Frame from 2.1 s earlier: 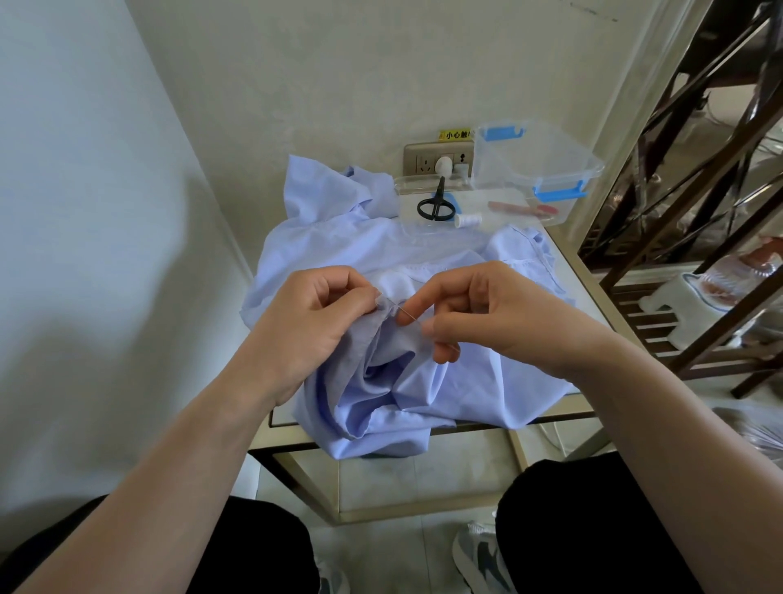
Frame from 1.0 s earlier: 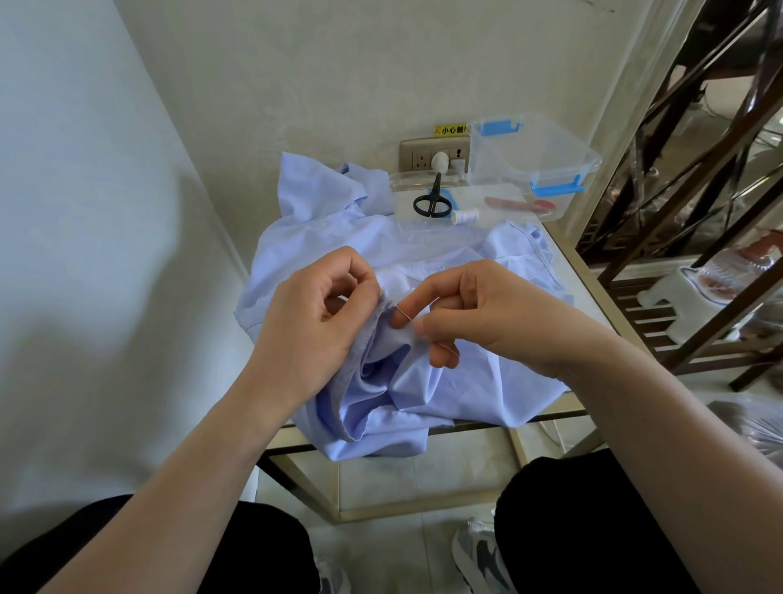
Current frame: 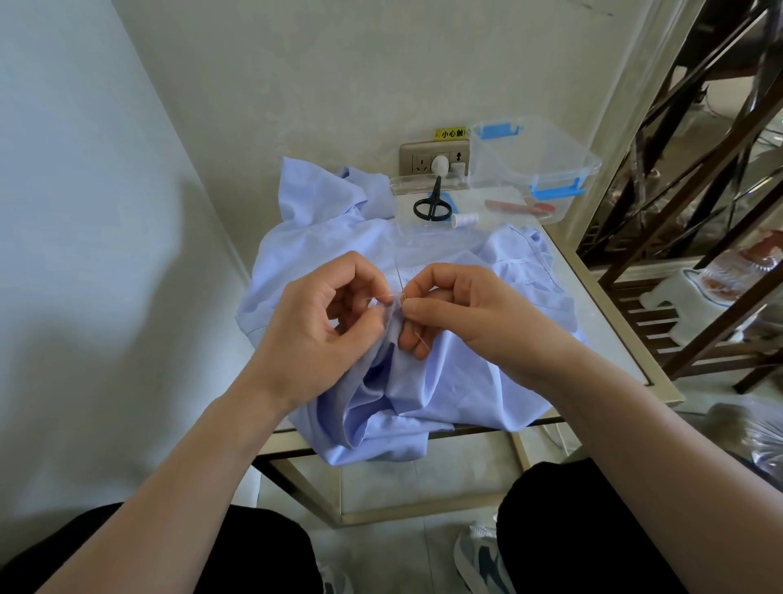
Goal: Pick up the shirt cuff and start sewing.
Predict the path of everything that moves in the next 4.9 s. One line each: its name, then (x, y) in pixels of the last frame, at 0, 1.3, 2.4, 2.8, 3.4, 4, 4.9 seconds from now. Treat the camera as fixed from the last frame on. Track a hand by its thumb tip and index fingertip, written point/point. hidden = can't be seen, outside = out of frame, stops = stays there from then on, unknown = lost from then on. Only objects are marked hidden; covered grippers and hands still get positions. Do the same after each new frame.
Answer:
sewing needle with white thread: (400, 282) (454, 240) (414, 261) (444, 258) (439, 262) (460, 268) (465, 266)
left hand: (383, 303)/(383, 306) (386, 276)/(384, 306) (398, 304)/(355, 308) (405, 318)/(374, 316) (397, 310)/(354, 343) (392, 305)/(360, 334) (392, 288)/(373, 297)
right hand: (405, 309)/(405, 317) (451, 237)/(468, 244) (425, 284)/(428, 292) (433, 290)/(453, 282) (417, 304)/(451, 320) (408, 310)/(421, 330) (402, 280)/(397, 294)

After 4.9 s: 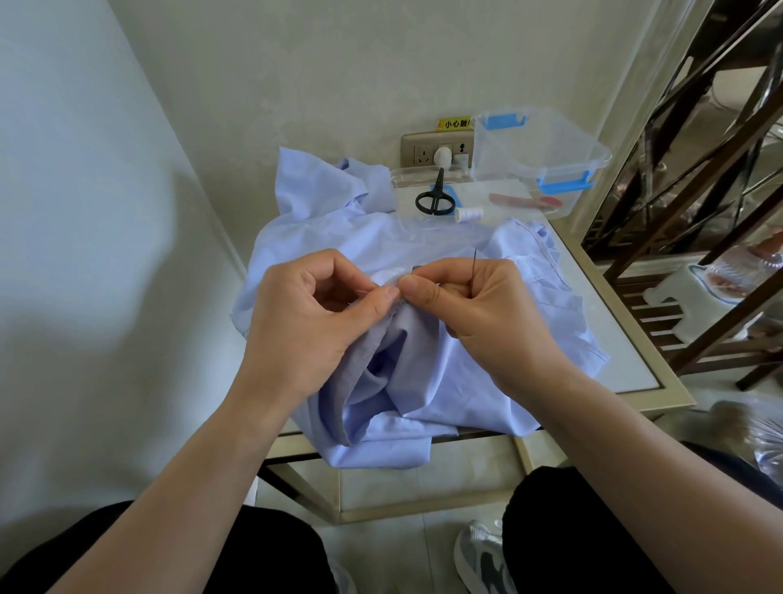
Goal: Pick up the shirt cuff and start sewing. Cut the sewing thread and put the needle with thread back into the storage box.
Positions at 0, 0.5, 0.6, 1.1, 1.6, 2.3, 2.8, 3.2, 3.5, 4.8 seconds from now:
light blue shirt: (414, 331) (413, 334) (413, 331) (410, 327) (412, 325) (411, 317) (408, 306) (403, 304) (400, 300) (403, 310)
sewing needle with white thread: (473, 266) (495, 256) (499, 254) (518, 245) (522, 237) (482, 210) hidden hidden hidden hidden
left hand: (395, 289)/(374, 299) (378, 286)/(362, 253) (375, 286)/(361, 249) (360, 287)/(348, 250) (361, 286)/(360, 278) (383, 231)/(400, 254) (374, 201)/(392, 206) (374, 196)/(392, 203) (370, 190)/(389, 194) (362, 207)/(381, 204)
right hand: (405, 281)/(400, 295) (400, 297)/(402, 305) (407, 295)/(411, 307) (456, 274)/(447, 281) (461, 264)/(450, 271) (443, 239)/(435, 245) (436, 229)/(422, 228) (442, 191)/(440, 197) (431, 208)/(447, 202) (424, 183)/(446, 247)

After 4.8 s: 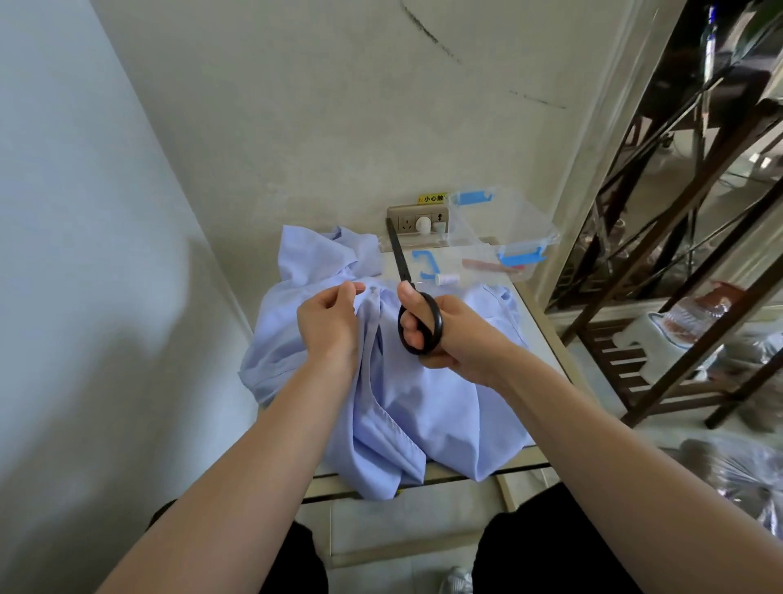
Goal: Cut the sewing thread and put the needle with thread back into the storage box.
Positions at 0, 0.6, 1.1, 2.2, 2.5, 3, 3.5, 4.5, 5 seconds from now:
sewing needle with white thread: hidden hidden hidden hidden hidden (451, 260) (493, 259) (471, 258) (461, 252)
black scissors: (410, 294) (417, 345) (400, 328) (435, 347) stops
white thread spool: (447, 279) (447, 279) (447, 279) (447, 279) (447, 279) (447, 279) (447, 279) (438, 247) (438, 276)
left hand: (350, 287)/(365, 287) (359, 292)/(368, 312) (363, 287)/(368, 306) (392, 222)/(401, 229) (400, 213)/(410, 220) (377, 252)/(383, 255) (425, 269)/(432, 271) (437, 250)/(433, 246) (437, 282)/(439, 275)
right hand: (394, 284)/(412, 330) (399, 330)/(426, 389) (381, 315)/(405, 363) (442, 316)/(456, 326) (412, 257)/(393, 254) (461, 260)/(463, 262) (491, 263)/(489, 274) (445, 261)/(434, 270) (451, 254)/(452, 271)

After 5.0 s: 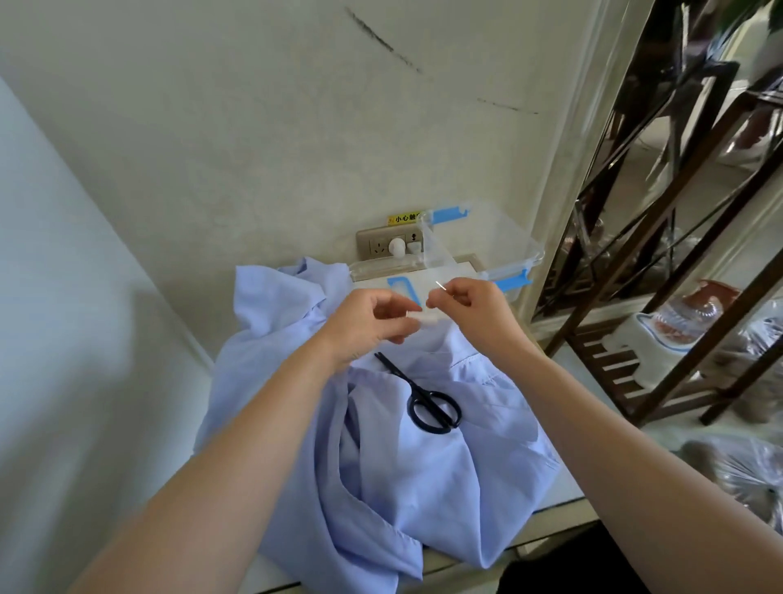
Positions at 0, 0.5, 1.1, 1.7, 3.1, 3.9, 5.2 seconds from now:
sewing needle with white thread: (440, 287) (417, 301) (419, 309) (415, 308) (423, 296) hidden (434, 286)
white thread spool: (417, 317) (408, 305) (391, 284) (400, 287) (417, 279) (415, 313) (435, 279)
left hand: (416, 325)/(417, 315) (413, 312)/(396, 309) (390, 289)/(404, 302) (398, 289)/(413, 305) (419, 284)/(431, 303) (407, 301)/(409, 303) (423, 280)/(431, 292)
right hand: (430, 291)/(432, 309) (417, 301)/(419, 321) (429, 308)/(421, 310) (420, 312)/(424, 321) (426, 289)/(435, 295) (440, 291)/(442, 311) (439, 286)/(455, 296)

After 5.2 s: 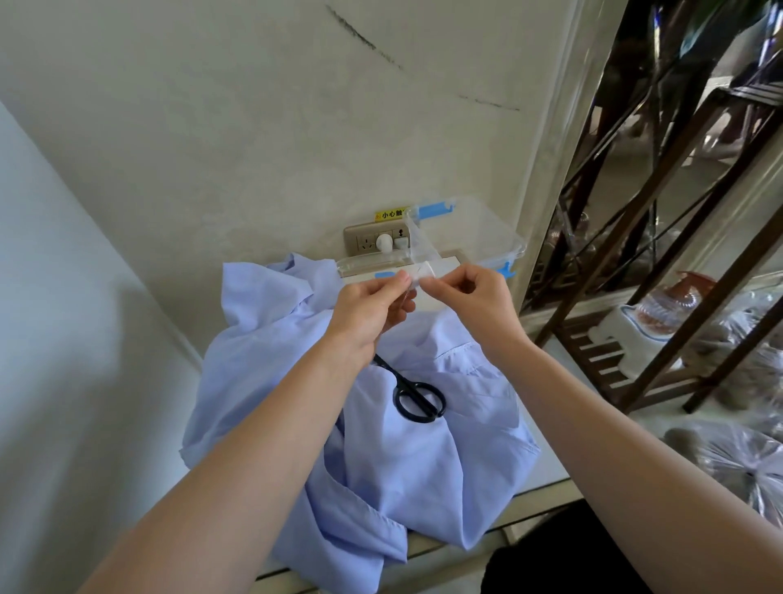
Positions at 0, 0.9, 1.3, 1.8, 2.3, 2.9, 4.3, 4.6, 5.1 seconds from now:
black scissors: (407, 387) (407, 387) (407, 388) (425, 352) (438, 299) (473, 235) hidden (461, 259) (461, 259)
white thread spool: (417, 272) (451, 266) hidden hidden hidden hidden hidden hidden hidden
clear lid with blue handle: (388, 268) (388, 268) (388, 268) (388, 268) (388, 268) (388, 268) (353, 193) (440, 238) (471, 226)
left hand: (406, 274)/(414, 285) (442, 268)/(447, 251) (406, 283)/(418, 276) (341, 299)/(347, 310) (417, 268)/(424, 276) (448, 257)/(445, 265) (324, 230)/(310, 232) (379, 244)/(390, 246) (438, 243)/(433, 253)
right hand: (421, 279)/(438, 288) (467, 258)/(476, 240) (410, 382)/(439, 384) (439, 361)/(446, 375) (460, 283)/(448, 298) (480, 235)/(484, 226) (421, 238)/(428, 229) (507, 215)/(499, 224) (490, 245)/(481, 256)

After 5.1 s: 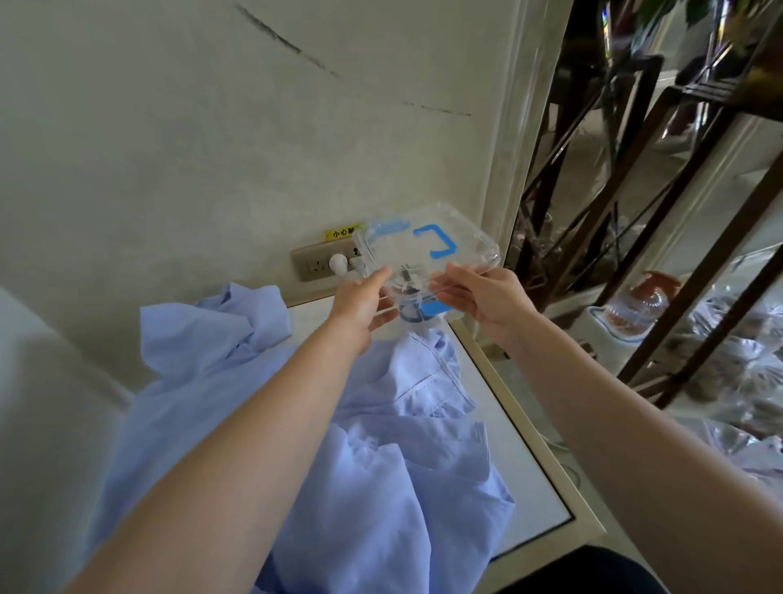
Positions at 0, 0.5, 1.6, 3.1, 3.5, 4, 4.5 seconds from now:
clear storage box with blue latches: (422, 276) (422, 276) (397, 302) (363, 301) (362, 298) (357, 300) (353, 299)
clear lid with blue handle: (426, 245) (410, 252) (402, 269) (371, 272) (368, 267) (363, 268) (360, 263)
left hand: (390, 267)/(387, 278) (401, 271)/(406, 297) (350, 272)/(352, 300) (407, 314)/(390, 267) (384, 321)/(371, 259) (334, 282)/(312, 298) (322, 282)/(307, 282)
right hand: (446, 268)/(438, 280) (443, 262)/(452, 270) (457, 285)/(473, 267) (427, 272)/(432, 250) (383, 283)/(377, 271) (366, 308)/(374, 274) (362, 303)/(376, 258)

